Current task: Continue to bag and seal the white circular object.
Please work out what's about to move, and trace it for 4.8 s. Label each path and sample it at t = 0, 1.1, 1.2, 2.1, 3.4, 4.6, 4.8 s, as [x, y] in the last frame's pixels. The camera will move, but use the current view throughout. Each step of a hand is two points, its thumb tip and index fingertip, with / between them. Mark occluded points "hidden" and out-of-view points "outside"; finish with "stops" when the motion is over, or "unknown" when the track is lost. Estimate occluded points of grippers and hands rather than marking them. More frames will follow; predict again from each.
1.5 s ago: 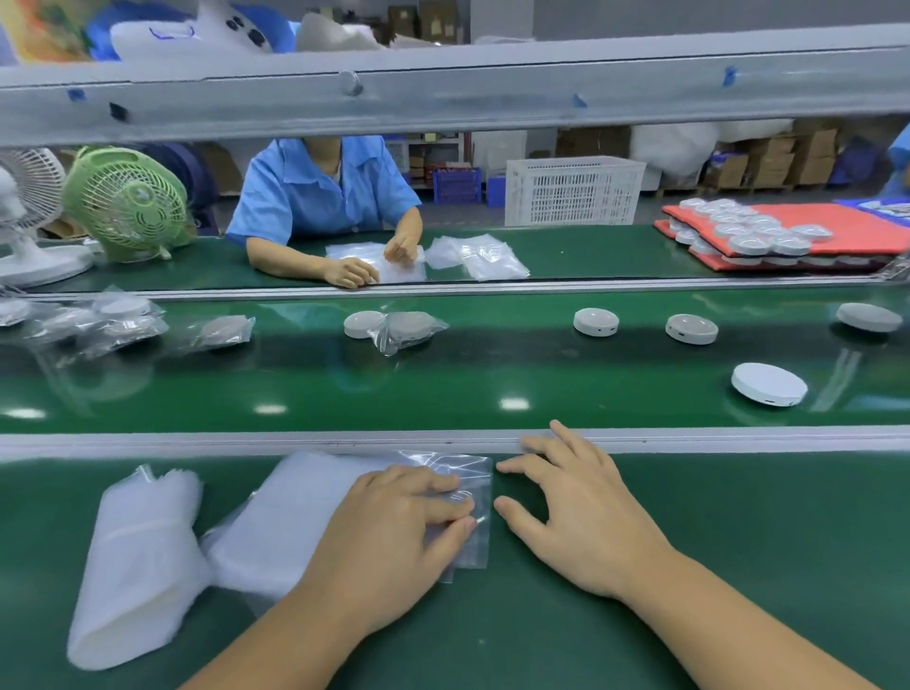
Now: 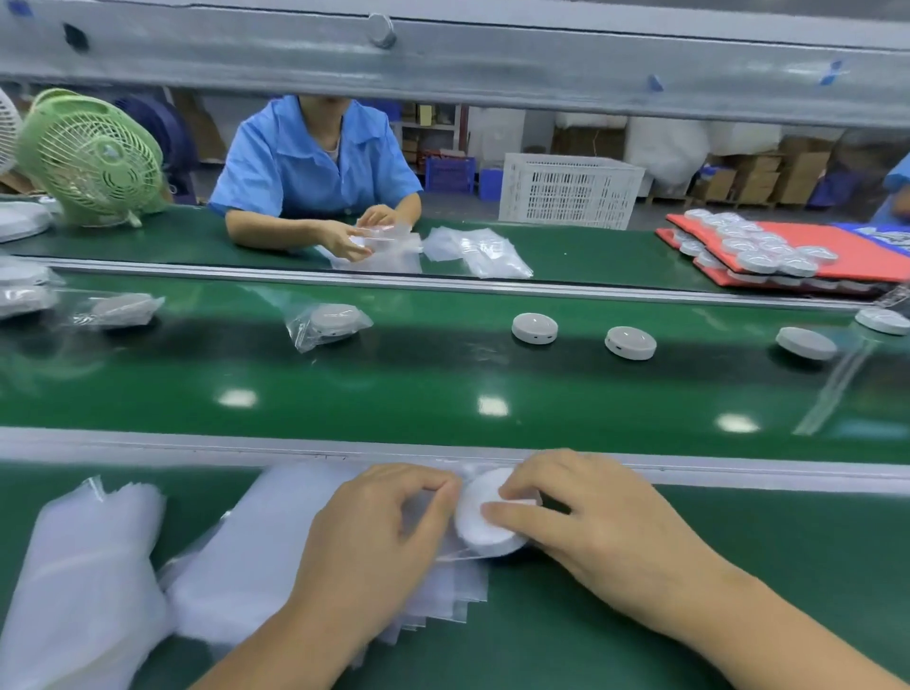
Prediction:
white round device: [492, 512] [475, 309] [405, 316] stops
white round device: [630, 343] [630, 343] [630, 343] [510, 323] [485, 406] [447, 462] [445, 491]
clear plastic bag: [469, 515] [476, 309] [352, 319] stops
clear plastic bag: hidden [486, 527] [491, 527] [387, 433] [423, 442] [467, 492] [460, 486]
left hand: [456, 483]/[465, 485] [511, 577]/[522, 571] [493, 547]/[503, 529] [402, 429]/[412, 428] [424, 435]/[429, 448] [463, 447]/[455, 398] [443, 434]/[456, 430]
right hand: [528, 506]/[490, 494] [542, 329]/[537, 341] [555, 333]/[569, 334] [548, 337]/[547, 339] [545, 424]/[534, 409] [492, 448]/[472, 419] [464, 475]/[456, 440]

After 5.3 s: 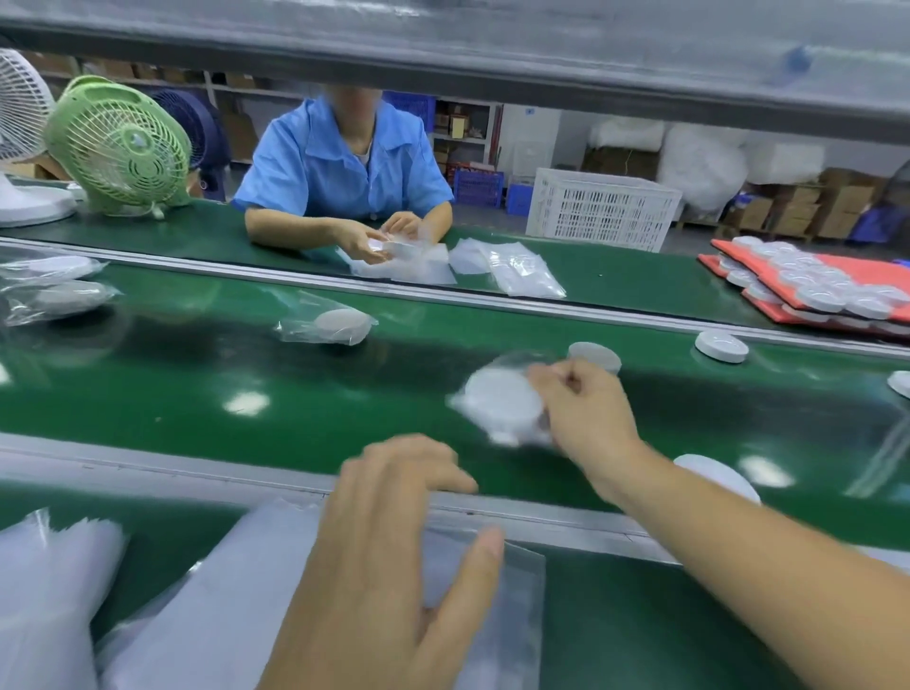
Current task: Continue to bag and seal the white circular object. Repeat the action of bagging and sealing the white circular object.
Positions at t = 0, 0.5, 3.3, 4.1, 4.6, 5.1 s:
white round device: [502, 400] [71, 335] stops
white round device: [594, 357] [562, 353] [239, 354] stops
white round device: [715, 484] [715, 484] hidden [528, 364] [432, 359] [432, 359]
white round device: hidden hidden [797, 507] [745, 473] [727, 461] [540, 629]
clear plastic bag: [505, 401] [46, 344] stops
clear plastic bag: [491, 605] [499, 583] [229, 348] stops
clear plastic bag: hidden hidden [480, 683] [516, 363] [431, 352] [431, 352]
clear plastic bag: hidden hidden hidden [469, 610] [476, 629] [519, 647]
left hand: [505, 543]/[491, 497] [520, 672]/outside [509, 564]/[519, 544] [522, 633]/[528, 599] [498, 625]/[504, 626] [563, 623]/[562, 555]
right hand: [532, 370]/[535, 388] [545, 361]/[545, 366] [604, 578]/[581, 555] [551, 352]/[538, 357] [697, 456]/[698, 435] [556, 596]/[550, 560]

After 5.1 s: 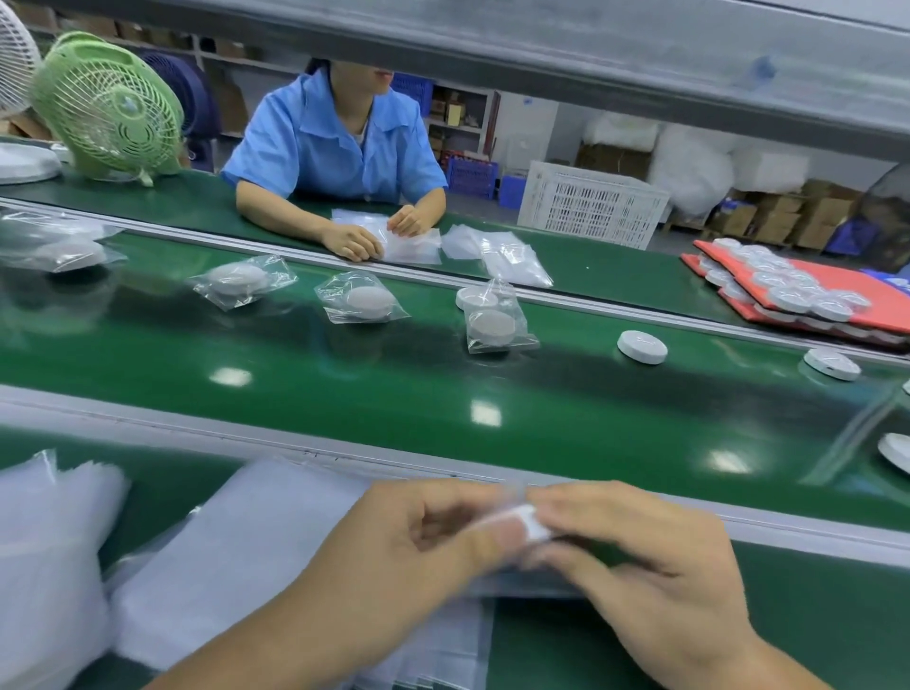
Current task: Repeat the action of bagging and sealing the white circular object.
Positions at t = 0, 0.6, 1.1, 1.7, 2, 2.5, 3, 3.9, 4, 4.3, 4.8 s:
white round device: [519, 525] [507, 340] [517, 302] stops
white round device: [897, 452] [897, 452] [897, 452] [897, 452] [897, 452] [897, 452] [709, 417] [502, 433] [508, 348] [487, 305] [487, 305]
clear plastic bag: [500, 548] [510, 348] [520, 303] stops
clear plastic bag: hidden hidden [450, 574] [450, 574] [450, 574] [461, 565] [472, 562] [495, 427] [514, 347] [488, 307] [488, 307]
left hand: [536, 552]/[538, 499] [504, 546]/[494, 514] [500, 605]/[498, 585] [485, 581]/[483, 567] [498, 582]/[488, 571] [474, 626]/[476, 604] [483, 522]/[486, 523] [468, 478]/[456, 416] [472, 507]/[473, 474] [506, 596]/[483, 602] unknown
right hand: [531, 536]/[527, 505] [557, 329]/[539, 348] [489, 494]/[488, 525] [492, 527]/[519, 561] [500, 527]/[536, 550] [569, 463]/[594, 397] [741, 426]/[723, 414] [498, 399]/[505, 390] [530, 340]/[529, 339] [475, 358]/[468, 351] [482, 545]/[461, 534]

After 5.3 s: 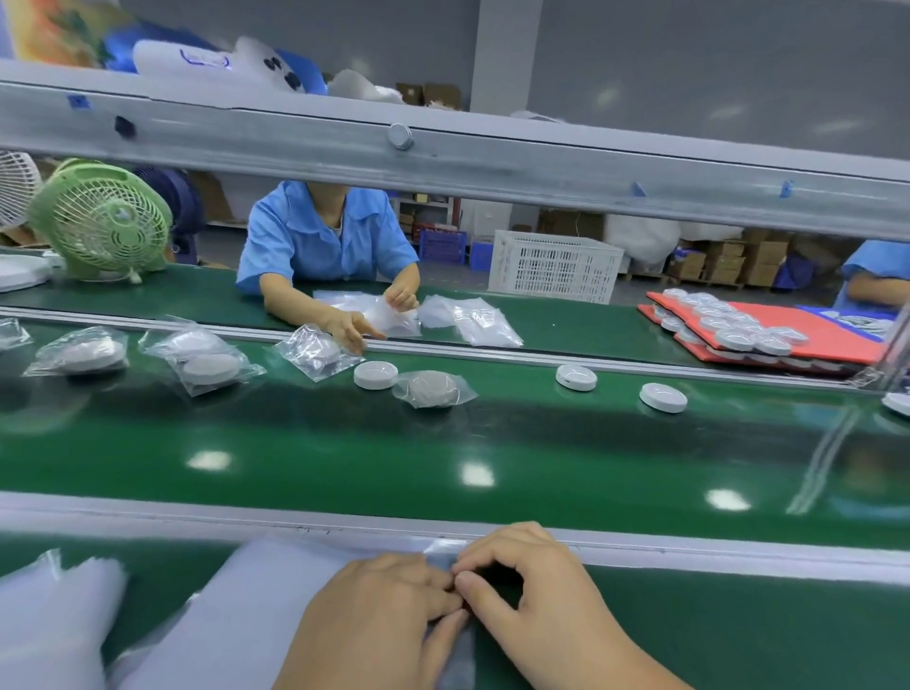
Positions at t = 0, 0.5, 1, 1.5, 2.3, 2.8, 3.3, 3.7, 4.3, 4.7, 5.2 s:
left hand: [462, 621]/[476, 619] [472, 622]/[480, 617] [470, 612]/[470, 591] stops

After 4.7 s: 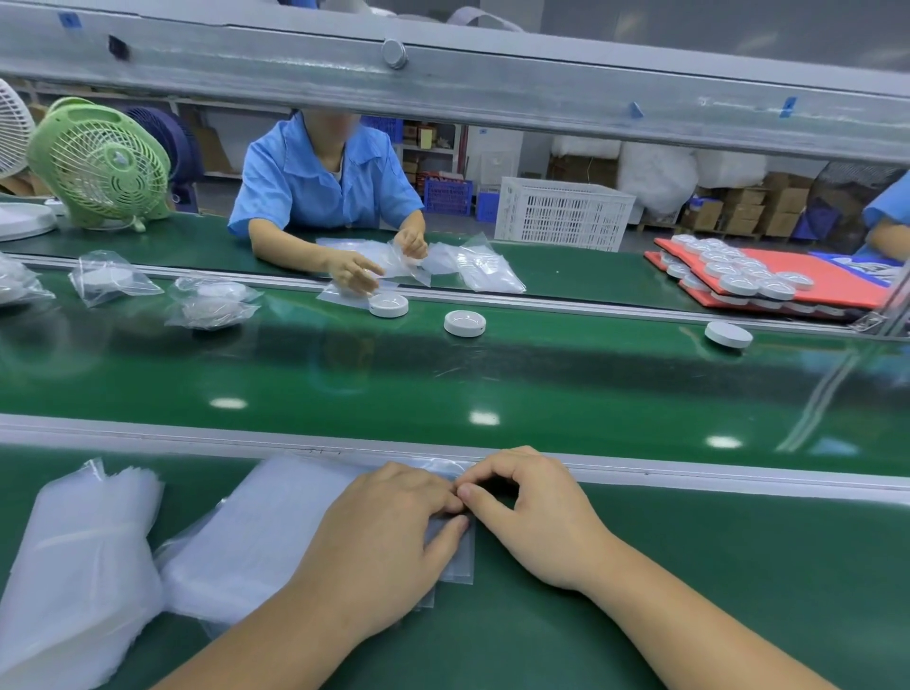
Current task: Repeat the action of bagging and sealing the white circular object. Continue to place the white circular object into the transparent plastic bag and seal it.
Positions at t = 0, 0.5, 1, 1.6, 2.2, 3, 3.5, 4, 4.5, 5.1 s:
flat stack of clear plastic bags: [313, 543] [313, 543] [313, 543] [313, 543] [313, 543] [313, 543] [313, 543] [317, 543] [331, 554] [335, 547]
left hand: [466, 513]/[467, 502] [469, 515]/[470, 501] [469, 515]/[469, 502] [471, 517]/[472, 506] [471, 517]/[473, 504] [470, 517]/[472, 505] [472, 518]/[471, 505] [451, 492]/[448, 490] [396, 486]/[374, 428] [370, 521]/[340, 442]
right hand: [465, 486]/[454, 492] [465, 486]/[454, 489] [463, 487]/[454, 496] [465, 486]/[456, 490] [466, 487]/[457, 490] [464, 488]/[453, 496] [465, 490]/[457, 496] [466, 493]/[458, 497] [435, 552]/[425, 542] [417, 588]/[399, 537]

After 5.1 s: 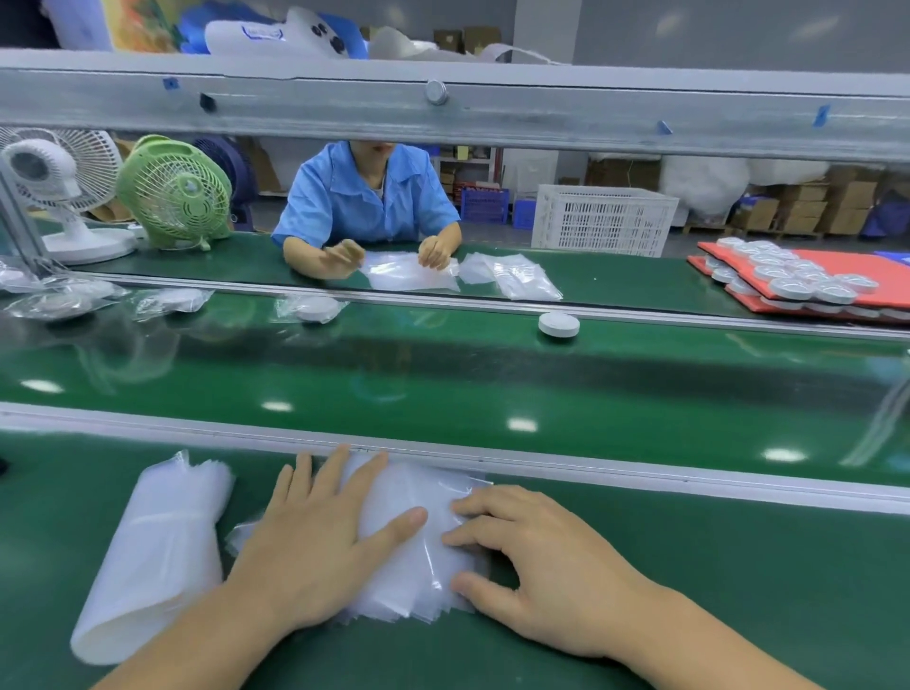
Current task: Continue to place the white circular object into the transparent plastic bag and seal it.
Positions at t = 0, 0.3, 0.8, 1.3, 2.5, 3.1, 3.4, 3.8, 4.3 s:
left hand: [413, 514]/[385, 442] [380, 472]/[355, 436] [429, 541]/[422, 458] [480, 534]/[473, 449] [460, 546]/[462, 460] [480, 564]/[470, 481] [484, 563]/[487, 469] [485, 562]/[482, 464] [485, 560]/[479, 464]
right hand: [457, 577]/[440, 531] [468, 552]/[453, 503] [465, 539]/[459, 502] [478, 522]/[467, 493] [474, 519]/[470, 506] [484, 509]/[479, 499] [484, 514]/[477, 505] [484, 514]/[477, 510] [482, 519]/[476, 512]

